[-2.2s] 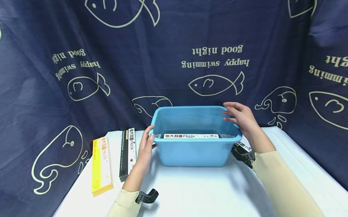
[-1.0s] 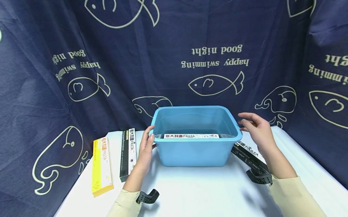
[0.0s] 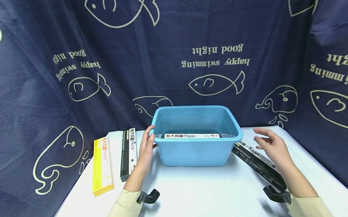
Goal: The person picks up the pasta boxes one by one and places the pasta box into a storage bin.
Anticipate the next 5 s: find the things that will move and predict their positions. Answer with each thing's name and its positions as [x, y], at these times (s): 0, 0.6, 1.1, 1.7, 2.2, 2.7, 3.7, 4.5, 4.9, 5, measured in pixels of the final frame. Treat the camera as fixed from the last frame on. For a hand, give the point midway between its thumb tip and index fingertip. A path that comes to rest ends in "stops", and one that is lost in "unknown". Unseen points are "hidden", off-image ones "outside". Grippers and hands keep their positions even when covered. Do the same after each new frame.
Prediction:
black and white pasta box: [259, 163] [259, 163] [259, 163] [259, 163] [259, 163] [260, 161] [259, 162] [265, 153] [263, 145] [264, 143]
right hand: [257, 133] [265, 145] [270, 152] [270, 157] [267, 161] [265, 164] [268, 164] [277, 155] [276, 150] [276, 148]

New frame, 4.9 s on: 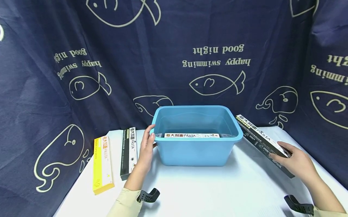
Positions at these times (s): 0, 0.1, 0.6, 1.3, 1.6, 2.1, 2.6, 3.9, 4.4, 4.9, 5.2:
black and white pasta box: [264, 144] [263, 142] [262, 133] [256, 123] [251, 120] [240, 118] [227, 118] [211, 122] [202, 121] [197, 122] [194, 123]
right hand: [276, 150] [276, 148] [279, 139] [272, 129] [266, 126] [255, 124] [244, 123] [226, 124] [218, 123] [212, 122] [210, 123]

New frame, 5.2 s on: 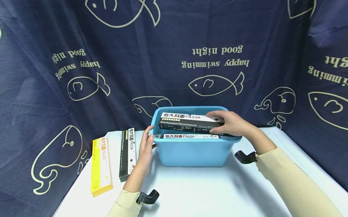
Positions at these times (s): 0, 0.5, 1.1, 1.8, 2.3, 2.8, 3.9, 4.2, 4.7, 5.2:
black and white pasta box: [194, 124] [191, 131] [190, 133] hidden hidden hidden hidden hidden hidden hidden
right hand: [209, 124] [206, 129] [205, 132] [207, 123] [215, 117] [225, 120] [233, 127] [234, 126] [238, 126] [240, 126]

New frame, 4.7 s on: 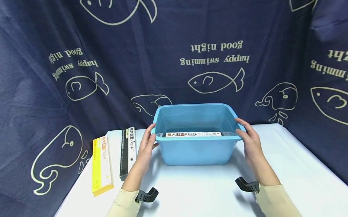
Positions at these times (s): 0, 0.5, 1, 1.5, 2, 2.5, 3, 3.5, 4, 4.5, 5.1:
yellow and white pasta box: [102, 165] [102, 165] [102, 165] [102, 165] [102, 165] [102, 165] [102, 164] [102, 164] [101, 163] [100, 156] [107, 146]
left hand: [155, 129] [150, 128] [145, 132] [125, 144] [109, 157] [100, 164] [103, 171] [100, 173] [97, 172] [96, 168] [102, 159]

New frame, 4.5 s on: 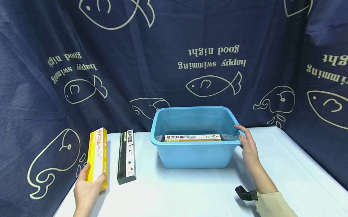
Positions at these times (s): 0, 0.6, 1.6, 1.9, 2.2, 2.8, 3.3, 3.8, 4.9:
yellow and white pasta box: [97, 159] [105, 149] [125, 131] [134, 126] [143, 121] [157, 118] [164, 121] [166, 121] [168, 122]
left hand: [93, 170] [99, 162] [116, 143] [123, 138] [130, 132] [143, 126] [150, 125] [151, 126] [145, 118]

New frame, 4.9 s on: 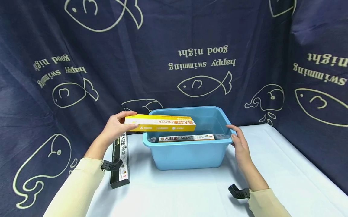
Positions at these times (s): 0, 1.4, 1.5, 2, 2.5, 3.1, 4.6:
yellow and white pasta box: [160, 123] [180, 125] [181, 125] [184, 127] [188, 127] [186, 131] [186, 136]
left hand: [137, 119] [162, 115] [163, 116] [169, 117] [172, 118] [169, 115] [159, 116]

